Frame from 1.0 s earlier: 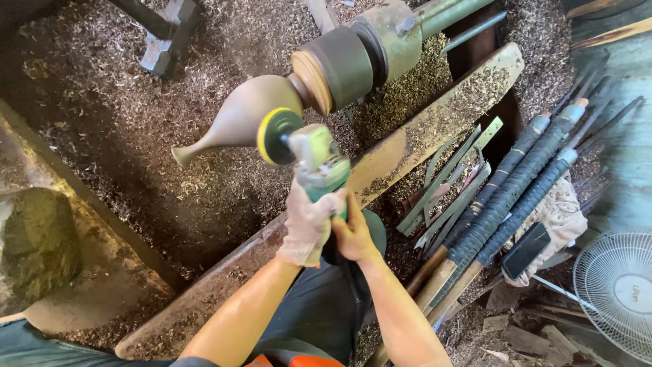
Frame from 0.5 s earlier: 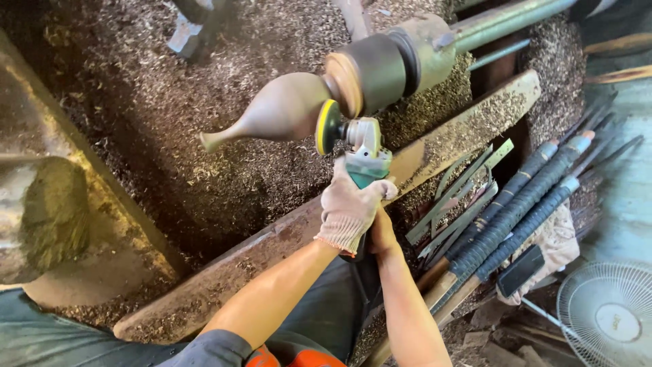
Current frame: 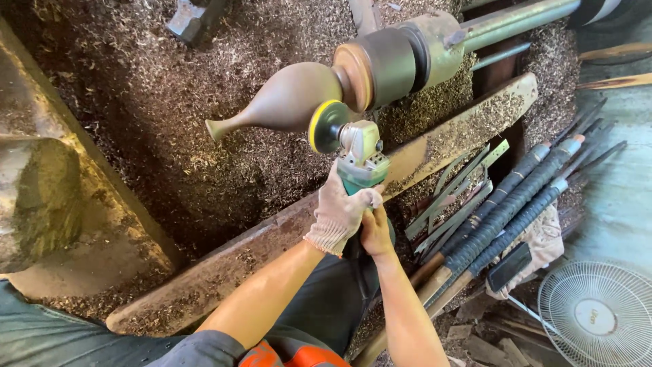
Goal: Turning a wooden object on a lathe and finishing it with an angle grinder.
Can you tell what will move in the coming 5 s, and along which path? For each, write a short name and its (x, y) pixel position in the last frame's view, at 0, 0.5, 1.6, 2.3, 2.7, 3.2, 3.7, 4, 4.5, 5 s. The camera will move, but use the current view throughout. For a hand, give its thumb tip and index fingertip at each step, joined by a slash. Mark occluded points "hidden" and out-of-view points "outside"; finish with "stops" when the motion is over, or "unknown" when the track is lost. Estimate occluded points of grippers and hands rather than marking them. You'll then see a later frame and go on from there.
green angle grinder with yellow sanding disc: (360, 167) (341, 178) (373, 163) (372, 160) (374, 160) (371, 156) (361, 157) (362, 158) (359, 157) (332, 175)
left hand: (376, 189)/(362, 160) (343, 211)/(344, 172) (399, 181)/(352, 147) (395, 175)/(368, 143) (399, 174)/(373, 145) (402, 171)/(370, 142) (400, 173)/(369, 145) (392, 177)/(371, 149) (367, 192)/(348, 148) (330, 213)/(327, 174)
right hand: (364, 207)/(366, 189) (340, 218)/(353, 189) (383, 206)/(372, 195) (377, 204)/(370, 191) (379, 202)/(371, 187) (378, 204)/(367, 190) (363, 206)/(353, 197) (364, 203)/(355, 195) (363, 202)/(364, 184) (332, 216)/(341, 194)

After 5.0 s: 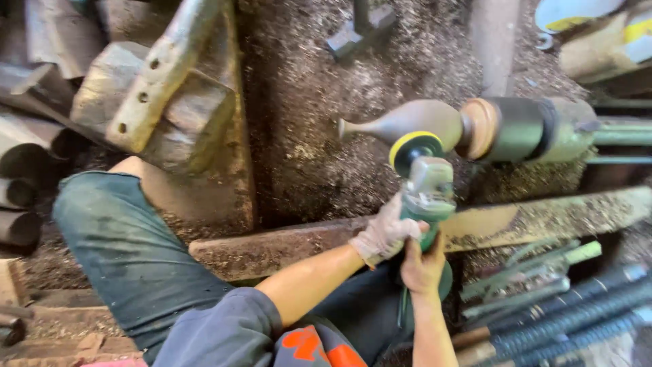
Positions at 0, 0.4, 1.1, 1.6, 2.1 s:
green angle grinder with yellow sanding disc: (428, 196) (438, 200) (429, 199) (409, 202) (397, 198)
left hand: (421, 225)/(425, 192) (451, 228)/(448, 195) (433, 218)/(437, 200) (409, 218)/(420, 207) (394, 215)/(408, 200)
right hand: (411, 232)/(424, 217) (430, 252)/(420, 231) (417, 252)/(428, 226) (400, 251)/(417, 231) (390, 246)/(412, 223)

